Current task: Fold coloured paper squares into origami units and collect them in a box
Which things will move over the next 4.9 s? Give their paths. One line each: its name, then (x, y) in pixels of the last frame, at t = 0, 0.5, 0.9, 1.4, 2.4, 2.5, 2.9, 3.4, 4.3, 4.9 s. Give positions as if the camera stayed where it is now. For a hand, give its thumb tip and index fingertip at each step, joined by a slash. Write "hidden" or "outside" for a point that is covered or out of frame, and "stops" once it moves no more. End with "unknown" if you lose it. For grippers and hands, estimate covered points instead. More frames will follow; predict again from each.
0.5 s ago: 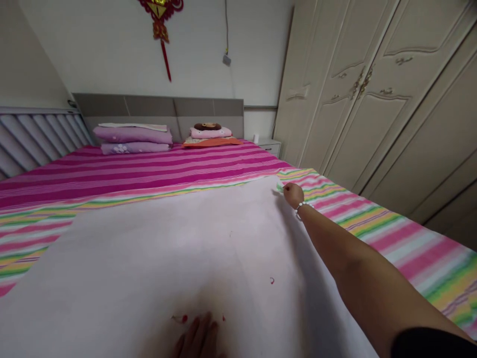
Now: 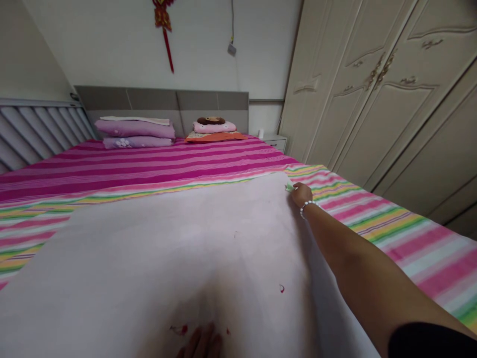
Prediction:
right hand: (289, 187)/(292, 184) (282, 207)/(280, 201) outside outside outside outside outside unknown

